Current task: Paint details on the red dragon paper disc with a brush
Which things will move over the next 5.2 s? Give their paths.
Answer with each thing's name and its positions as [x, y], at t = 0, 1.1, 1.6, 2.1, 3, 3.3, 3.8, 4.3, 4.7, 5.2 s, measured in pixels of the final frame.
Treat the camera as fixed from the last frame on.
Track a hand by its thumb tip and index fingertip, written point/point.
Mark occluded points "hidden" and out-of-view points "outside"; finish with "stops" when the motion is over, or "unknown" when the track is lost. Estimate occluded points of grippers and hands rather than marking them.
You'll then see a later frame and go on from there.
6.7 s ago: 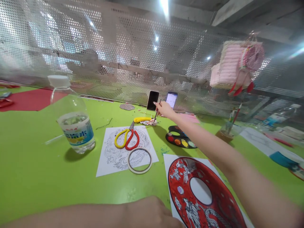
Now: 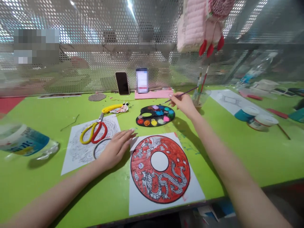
thin purple paintbrush: [178, 96] [165, 90] [179, 86] [175, 91] [164, 93] [168, 94] [167, 96] [170, 90] [181, 81] [187, 93]
left hand: [128, 142]/[133, 133] [135, 152]/[138, 136] [132, 152]/[136, 136] [132, 151]/[137, 135] [135, 151]/[138, 134] [134, 152]/[137, 134] [135, 152]/[137, 134] [135, 152]/[137, 134] stops
right hand: [169, 96]/[169, 99] [157, 89]/[158, 95] [170, 88]/[172, 91] [167, 92]/[168, 93] [154, 97]/[156, 102] [159, 96]/[161, 98] [158, 98]/[160, 101] [161, 92]/[162, 97] [181, 63]/[175, 82] [180, 70]/[188, 93]

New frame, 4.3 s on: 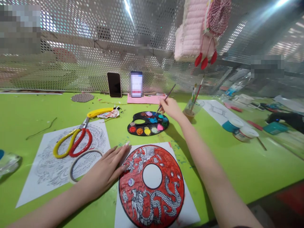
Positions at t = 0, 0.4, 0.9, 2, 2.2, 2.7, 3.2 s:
thin purple paintbrush: [166, 98] [184, 93] [194, 110] [170, 108] [169, 108] [169, 108] [176, 103]
right hand: [157, 99]/[158, 104] [186, 74]/[177, 93] [189, 83]/[195, 110] [159, 109]/[159, 110] [159, 109]/[160, 110] [159, 108]/[159, 110] [171, 94]/[170, 105]

